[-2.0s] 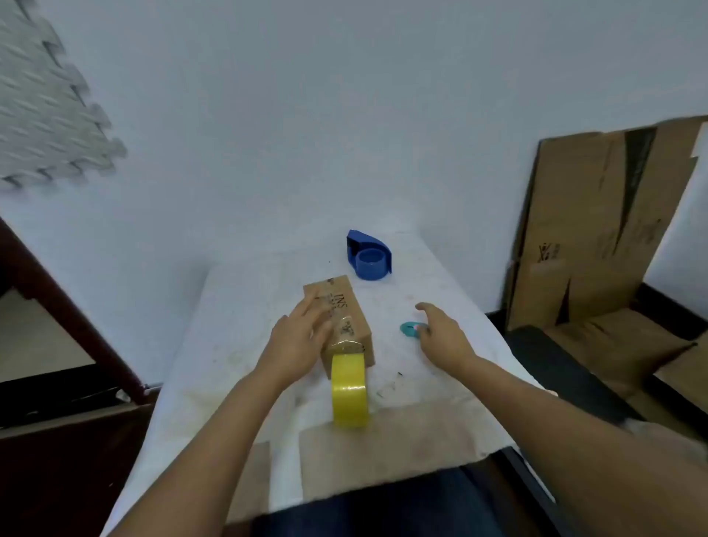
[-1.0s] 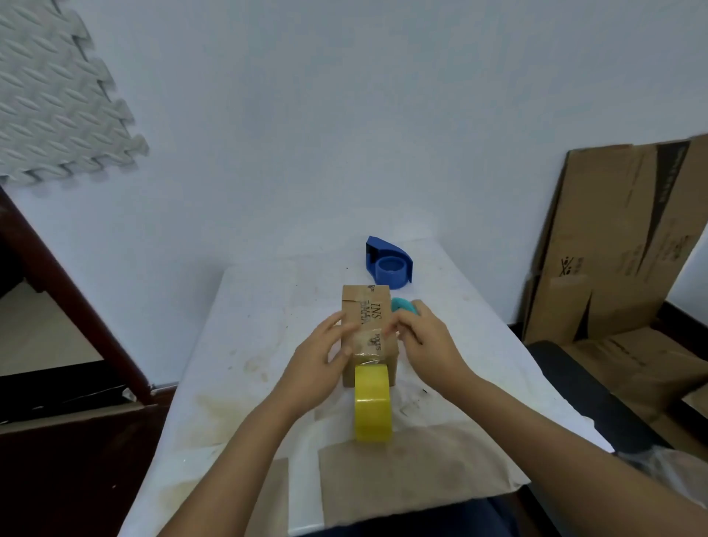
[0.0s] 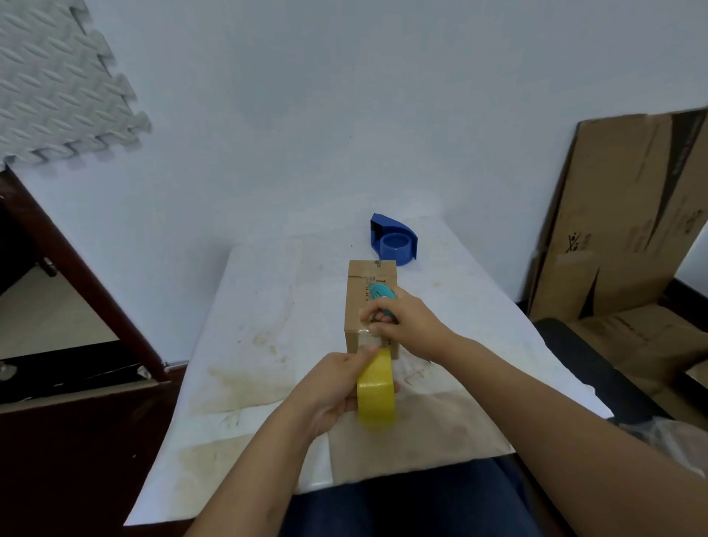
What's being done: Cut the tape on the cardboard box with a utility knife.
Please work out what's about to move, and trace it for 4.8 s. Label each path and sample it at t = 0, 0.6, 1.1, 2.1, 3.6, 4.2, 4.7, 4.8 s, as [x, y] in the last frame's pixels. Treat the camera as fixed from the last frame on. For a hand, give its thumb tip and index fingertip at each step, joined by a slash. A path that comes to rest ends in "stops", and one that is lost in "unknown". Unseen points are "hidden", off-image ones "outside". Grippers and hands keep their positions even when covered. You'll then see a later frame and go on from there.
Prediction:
yellow tape roll: [376, 387] [366, 400] [366, 396] stops
small teal utility knife: [383, 296] [386, 294] [383, 294] [378, 299] [406, 317] [380, 324] [381, 331] [379, 331]
left hand: [377, 343]/[389, 366] [379, 356]/[379, 376] [383, 352]/[388, 364] [383, 347]/[386, 357] [372, 349]/[386, 355] [372, 348]/[381, 355] stops
right hand: [373, 327]/[365, 317] [372, 325]/[366, 316] [365, 330]/[368, 316] [361, 332]/[367, 314] [407, 319]/[396, 313] [370, 323]/[379, 330] [371, 335]/[375, 331] [370, 334]/[376, 332]

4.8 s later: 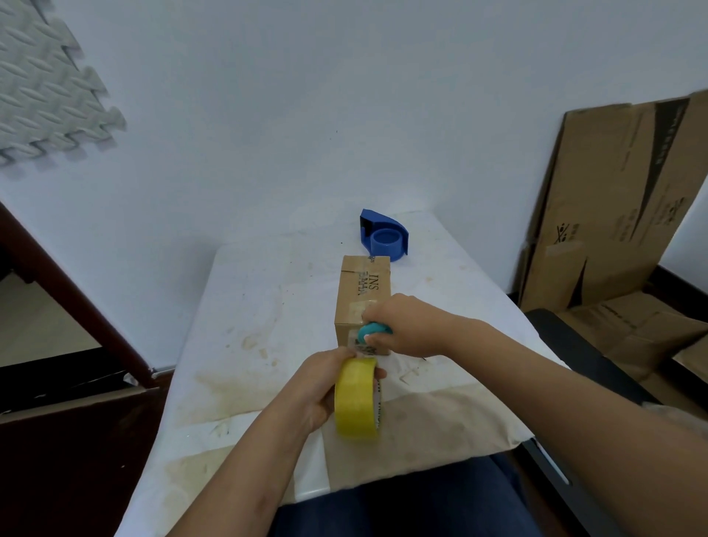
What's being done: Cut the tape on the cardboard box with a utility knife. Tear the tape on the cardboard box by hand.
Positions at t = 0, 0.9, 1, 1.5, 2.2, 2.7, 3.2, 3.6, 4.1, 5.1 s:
yellow tape roll: [357, 397] [355, 397] [356, 398] [337, 414] [381, 374] [466, 354] [480, 320] [475, 326] stops
small teal utility knife: [373, 331] [370, 333] [369, 333] [369, 322] [435, 337] [501, 327] [466, 315] [444, 315] [400, 318] [400, 320]
left hand: [360, 351]/[371, 351] [360, 355]/[372, 359] [359, 356]/[371, 360] [356, 367]/[363, 379] [381, 343]/[384, 336] [452, 345]/[462, 328] [364, 319]/[381, 305] [330, 306]/[353, 298] [369, 309]/[375, 315] [379, 336]/[368, 313]
right hand: [363, 334]/[369, 332] [369, 338]/[375, 333] [370, 337]/[377, 334] [362, 325]/[373, 328] [409, 338]/[402, 331] [469, 326]/[469, 330] [482, 319]/[468, 315] [441, 317]/[425, 299] [386, 315]/[371, 306] [387, 314]/[372, 304]

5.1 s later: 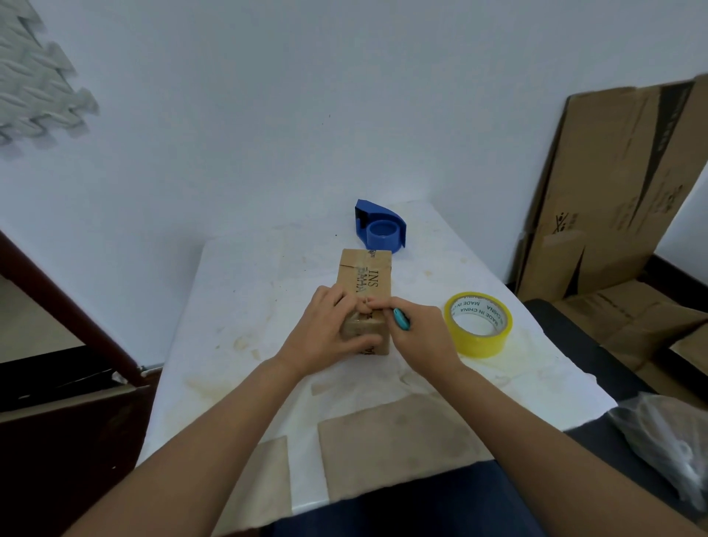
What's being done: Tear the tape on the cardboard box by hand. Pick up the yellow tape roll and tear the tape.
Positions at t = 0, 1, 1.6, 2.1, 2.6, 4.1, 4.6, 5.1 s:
yellow tape roll: [478, 323] [478, 323] [479, 325] [477, 323] [476, 324] [421, 379] [425, 388] [426, 387]
small teal utility knife: [400, 319] [400, 323] [511, 312] [501, 331] [480, 345] [451, 350] [457, 360] [473, 338]
small cardboard box: [365, 301] [364, 301] [340, 276] [340, 282] stops
left hand: [377, 335]/[365, 311] [353, 337]/[369, 310] [378, 298]/[390, 262] [436, 331]/[446, 311] [447, 333]/[447, 334] [421, 331]/[423, 333] [423, 332]/[426, 338] [417, 340]/[430, 313]
right hand: [386, 313]/[370, 302] [385, 315]/[369, 304] [497, 309]/[482, 298] [488, 327]/[476, 320] [471, 337]/[464, 313] [424, 340]/[426, 326] [427, 346]/[425, 337] [433, 331]/[434, 332]

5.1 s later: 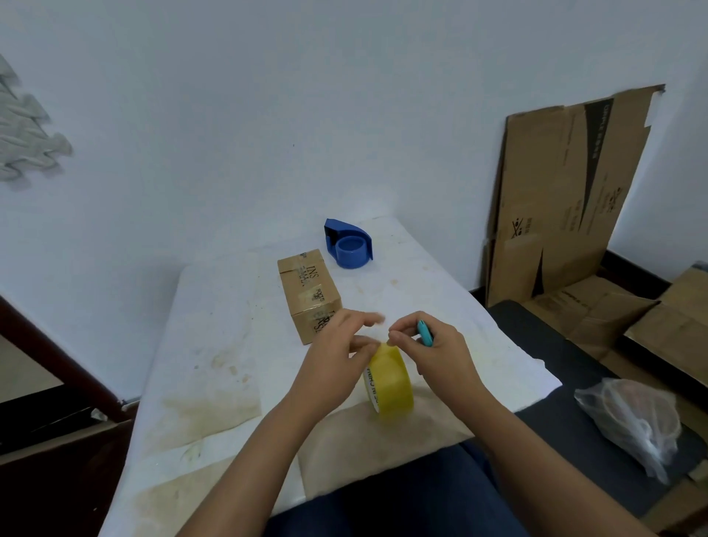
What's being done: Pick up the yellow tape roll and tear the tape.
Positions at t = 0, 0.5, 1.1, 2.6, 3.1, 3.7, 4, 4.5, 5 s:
yellow tape roll: [388, 382] [387, 380] [388, 380] [385, 376] [382, 360] [379, 349] [377, 357] [382, 353] [396, 354]
small teal utility knife: [425, 333] [422, 328] [417, 331] [412, 350] [409, 344] [411, 343] [416, 352] [427, 332] [432, 341]
left hand: [377, 339]/[386, 314] [361, 337]/[361, 339] [368, 343]/[369, 324] [363, 336]/[367, 335] [370, 330]/[372, 330] [366, 330]/[352, 326] [357, 337]/[352, 330] [377, 337]/[364, 319] [362, 345]/[372, 338]
right hand: [390, 331]/[391, 331] [390, 327]/[398, 323] [389, 331]/[383, 324] [377, 350]/[387, 356] [372, 347]/[378, 347] [376, 348]/[377, 345] [378, 350]/[377, 352] [406, 326]/[394, 344] [396, 343]/[402, 347]

